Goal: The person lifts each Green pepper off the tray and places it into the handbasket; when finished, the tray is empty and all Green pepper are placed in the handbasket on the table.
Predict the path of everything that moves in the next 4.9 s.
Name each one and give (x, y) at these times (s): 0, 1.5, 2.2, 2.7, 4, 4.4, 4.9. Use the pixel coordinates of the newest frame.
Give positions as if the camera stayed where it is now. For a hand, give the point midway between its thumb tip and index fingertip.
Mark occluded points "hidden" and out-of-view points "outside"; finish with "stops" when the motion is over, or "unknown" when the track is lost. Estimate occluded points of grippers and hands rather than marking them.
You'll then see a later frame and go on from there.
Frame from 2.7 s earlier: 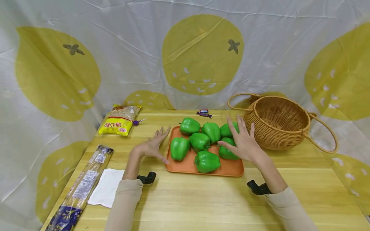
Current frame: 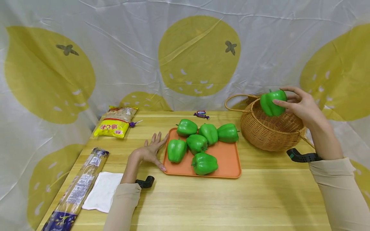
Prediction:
green bell pepper: (273, 103) (269, 120) (273, 121) stops
green bell pepper: (205, 164) (205, 164) (205, 164) (206, 164) (274, 104) (280, 100) (270, 115)
right hand: (274, 94) (264, 102) (200, 164) (198, 166) (276, 100) (281, 94) (269, 107)

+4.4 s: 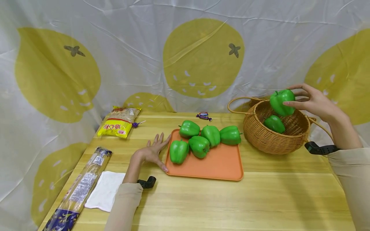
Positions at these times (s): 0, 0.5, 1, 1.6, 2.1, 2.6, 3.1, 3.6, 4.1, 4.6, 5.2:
green bell pepper: (283, 103) (273, 117) (266, 119) (265, 121) stops
green bell pepper: (230, 135) (230, 135) (230, 135) (230, 135) (230, 135) (228, 135) (231, 139) (237, 141) (262, 113) (280, 104) (280, 113)
right hand: (284, 96) (272, 109) (270, 111) (241, 113) (221, 134) (221, 138) (223, 142) (231, 144) (260, 114) (276, 102) (274, 109)

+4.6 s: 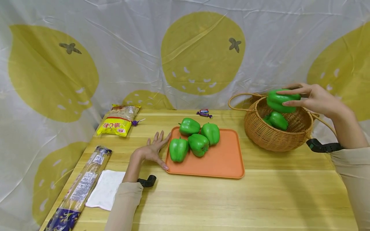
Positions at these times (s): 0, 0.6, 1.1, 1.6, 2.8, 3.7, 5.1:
green bell pepper: (283, 101) (282, 110) (272, 111) (264, 110) stops
green bell pepper: (210, 133) (210, 133) (210, 133) (210, 133) (210, 134) (216, 136) (280, 105)
right hand: (278, 99) (276, 105) (268, 106) (251, 101) (203, 130) (207, 132) (274, 98)

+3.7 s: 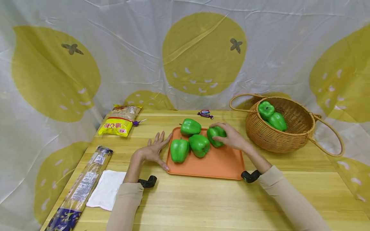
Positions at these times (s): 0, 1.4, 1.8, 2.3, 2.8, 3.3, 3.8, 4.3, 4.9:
green bell pepper: (217, 136) (281, 105) (287, 114) (291, 126) (289, 132) stops
right hand: (208, 132) (275, 99) (279, 108) (282, 124) (274, 115) (224, 121) (197, 143) (190, 147) (192, 149)

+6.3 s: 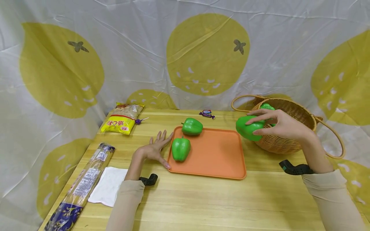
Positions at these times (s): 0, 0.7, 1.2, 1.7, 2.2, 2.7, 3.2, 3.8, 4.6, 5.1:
green bell pepper: (250, 128) (284, 103) (293, 111) (294, 119) (297, 123) stops
green bell pepper: (192, 126) (192, 126) (192, 126) (192, 126) (192, 126) (192, 126) (191, 127) (200, 135) (241, 146) (274, 117)
right hand: (248, 129) (280, 100) (283, 103) (283, 107) (256, 101) (198, 119) (183, 127) (192, 135) (235, 144) (272, 111)

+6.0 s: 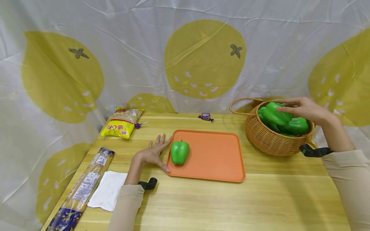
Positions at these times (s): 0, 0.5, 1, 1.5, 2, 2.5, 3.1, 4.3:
green bell pepper: (277, 114) (276, 125) stops
green bell pepper: (180, 153) (180, 153) (180, 153) (180, 153) (180, 152) (181, 153) (198, 156) (267, 115)
right hand: (275, 105) (268, 107) (225, 117) (180, 147) (170, 152) (171, 155) (190, 156) (266, 113)

